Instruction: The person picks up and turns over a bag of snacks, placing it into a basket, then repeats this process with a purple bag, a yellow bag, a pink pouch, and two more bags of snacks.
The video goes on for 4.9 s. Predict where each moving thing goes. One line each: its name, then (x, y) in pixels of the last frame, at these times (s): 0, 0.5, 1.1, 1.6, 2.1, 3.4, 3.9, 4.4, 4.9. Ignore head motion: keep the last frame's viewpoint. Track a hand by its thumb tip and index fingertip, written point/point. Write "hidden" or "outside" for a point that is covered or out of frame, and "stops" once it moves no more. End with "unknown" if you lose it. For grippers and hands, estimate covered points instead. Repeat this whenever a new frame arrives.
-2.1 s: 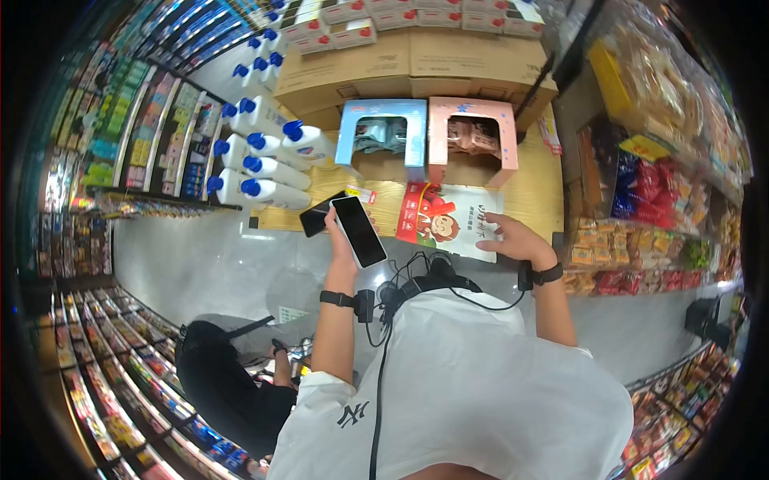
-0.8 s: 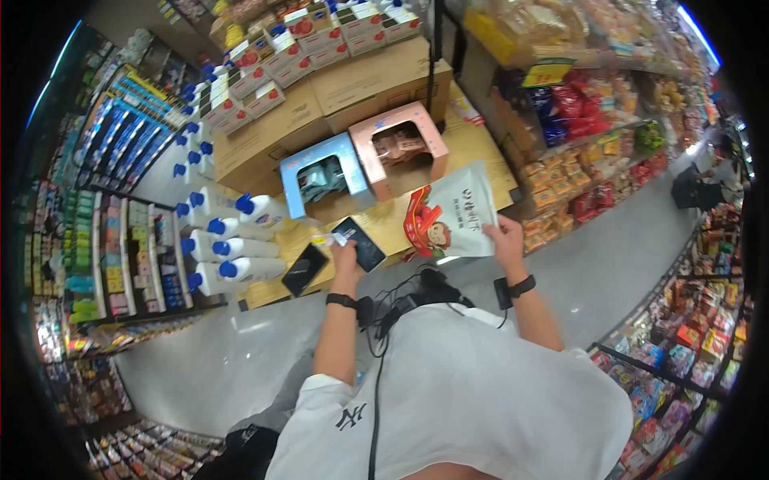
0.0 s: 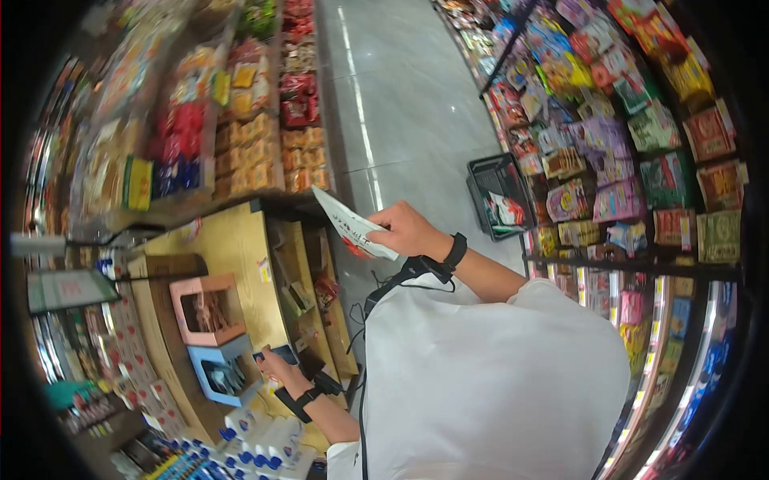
white and red snack bag with monkey: (354, 228) (457, 123) (540, 120) (507, 72) (464, 41) (567, 87) (585, 90) (586, 98) (592, 105)
left hand: (266, 345)/(261, 353) (426, 180)/(413, 158) (511, 119)/(513, 116) (480, 52)/(478, 62) (441, 25)/(438, 26) (568, 69)/(556, 61) (585, 70)/(577, 61) (586, 80)/(580, 76) (592, 88)/(587, 84)
right hand: (372, 236)/(361, 229) (468, 133)/(467, 144) (560, 120)/(564, 111) (530, 85)/(527, 85) (477, 51)/(481, 43) (578, 100)/(577, 95) (593, 101)/(594, 97) (599, 107)/(599, 104) (605, 115)/(604, 113)

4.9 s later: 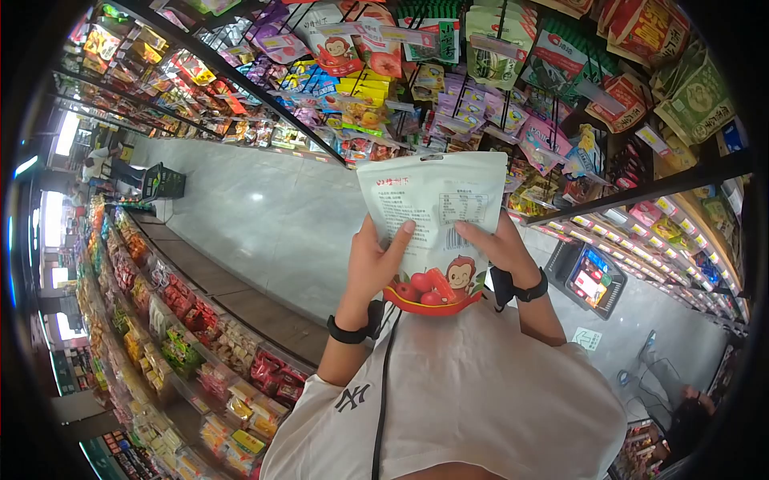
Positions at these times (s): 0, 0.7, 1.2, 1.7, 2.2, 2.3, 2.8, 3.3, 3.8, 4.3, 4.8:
white and red snack bag with monkey: (434, 233) (442, 235) (445, 236) (446, 241) (446, 244) (444, 244) (443, 249) (471, 228) (473, 230) (484, 230) (480, 229)
left hand: (410, 224)/(399, 210) (421, 227)/(412, 212) (423, 230)/(413, 216) (424, 237)/(416, 222) (425, 241)/(414, 222) (425, 240)/(413, 219) (425, 258)/(421, 246) (413, 262)/(418, 256) (418, 274)/(425, 269) (407, 271)/(416, 268) (399, 264)/(409, 255)
right hand: (460, 227)/(454, 207) (471, 230)/(466, 210) (473, 233)/(468, 214) (475, 237)/(470, 217) (476, 240)/(471, 221) (475, 240)/(471, 224) (483, 239)/(474, 228) (478, 236)/(479, 234) (481, 226)/(480, 230) (482, 242)/(484, 250) (480, 269)/(477, 275)

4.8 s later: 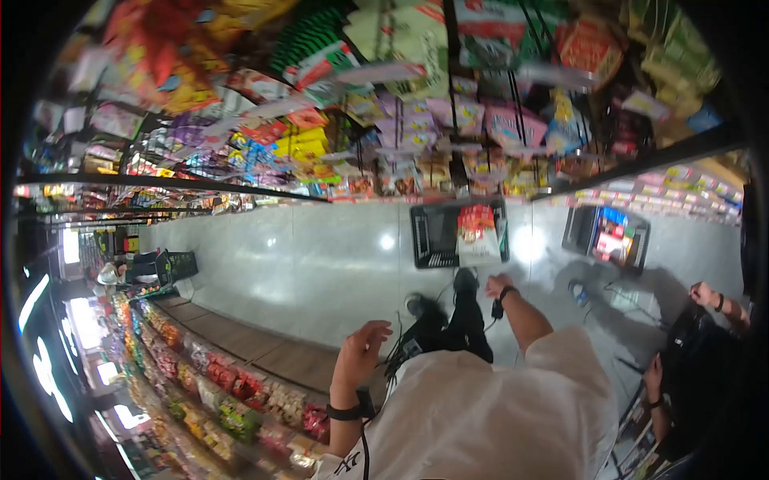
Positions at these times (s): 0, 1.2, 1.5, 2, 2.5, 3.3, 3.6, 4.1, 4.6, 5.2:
purple snack bag: (203, 131) (203, 131) (203, 131) (206, 126) (214, 139) (204, 198) (219, 213) (249, 294) (246, 352) (268, 369)
left hand: (378, 341)/(386, 329) (245, 331)/(248, 322) (219, 275)/(222, 266) (191, 229)/(195, 222) (176, 224)/(179, 218) (182, 226)/(188, 225) (182, 229)/(194, 234) (204, 315)/(215, 277) (192, 337)/(192, 331) (207, 372)/(211, 370)
right hand: (488, 279)/(487, 286) (302, 259)/(303, 260) (255, 202)/(258, 190) (210, 147)/(223, 127) (216, 147)/(223, 136) (206, 211)/(212, 205) (216, 223)/(222, 210) (227, 275)/(229, 263) (223, 333)/(226, 321) (272, 409)/(269, 384)

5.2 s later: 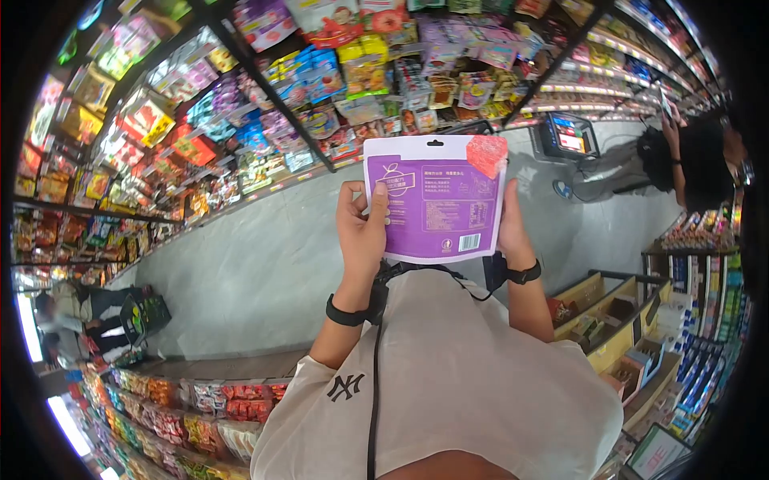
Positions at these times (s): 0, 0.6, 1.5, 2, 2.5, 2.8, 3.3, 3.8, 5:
purple snack bag: (435, 198) (560, 235) (549, 154) (519, 126) (509, 146) (496, 157) (443, 162) stops
left hand: (383, 184)/(377, 195) (569, 217)/(566, 221) (557, 138)/(552, 138) (513, 102)/(511, 99) (526, 134)/(524, 135) (519, 151)/(515, 152) (512, 157)/(504, 161) (431, 228)/(424, 223) (198, 178)/(204, 174)
right hand: (506, 178)/(471, 176) (597, 248)/(589, 242) (594, 140)/(592, 136) (555, 109)/(554, 112) (516, 136)/(515, 137) (500, 150)/(500, 152) (509, 175)/(510, 175) (472, 162)/(472, 165) (238, 110)/(238, 112)

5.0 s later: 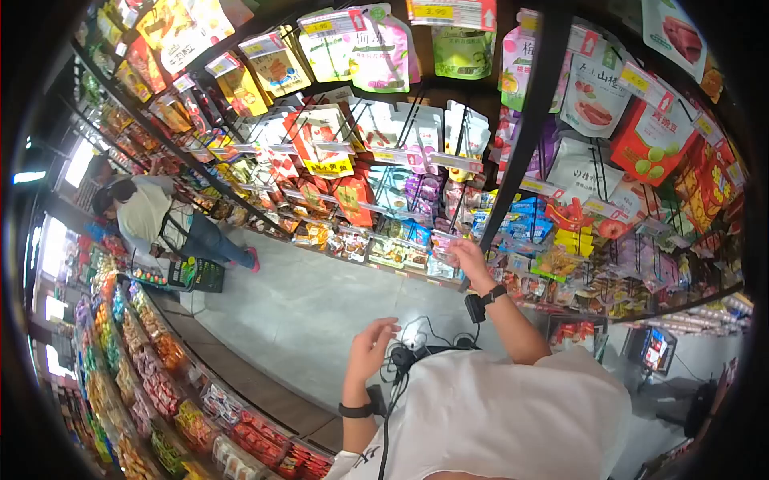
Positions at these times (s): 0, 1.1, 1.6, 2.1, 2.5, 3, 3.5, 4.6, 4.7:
white and yellow snack pouch: (465, 144) (458, 151) (452, 174) (433, 203) (433, 291) (494, 439) (577, 457) outside outside
left hand: (390, 329)/(395, 322) (374, 211)/(381, 212) (350, 205)/(359, 207) (345, 228)/(355, 230) (392, 293)/(406, 291) (471, 442)/(512, 419) (566, 454)/(582, 438) outside/(637, 470) outside/(636, 477)
right hand: (451, 247)/(448, 245) (446, 175)/(457, 168) (440, 193)/(458, 188) (424, 229)/(443, 224) (421, 322)/(441, 306) (478, 453)/(483, 428) (547, 463)/(555, 447) outside outside

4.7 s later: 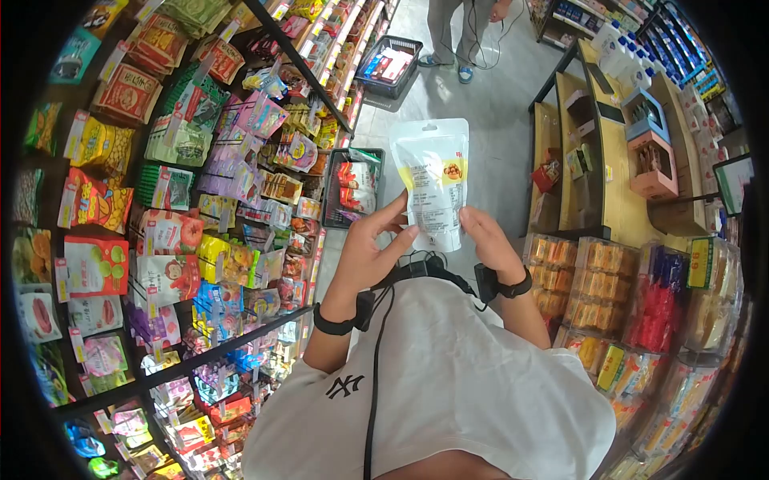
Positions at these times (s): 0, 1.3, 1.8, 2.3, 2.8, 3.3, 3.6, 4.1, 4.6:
white and yellow snack pouch: (431, 184) (354, 169) (299, 187) (294, 177) (335, 145) (370, 178) (361, 192) stops
left hand: (414, 230)/(409, 189) (305, 190)/(307, 184) (242, 215)/(246, 211) (245, 202)/(246, 191) (265, 205)/(266, 195) (330, 224)/(330, 219) (326, 214)/(324, 208) (300, 218)/(292, 207) (352, 184)/(358, 176)
right hand: (460, 212)/(439, 218) (353, 182)/(354, 198) (283, 180)/(290, 186) (262, 148)/(268, 150) (326, 142)/(331, 139) (362, 174)/(368, 173) (363, 175)/(364, 177) (364, 163)/(367, 167) (469, 136)/(468, 140)

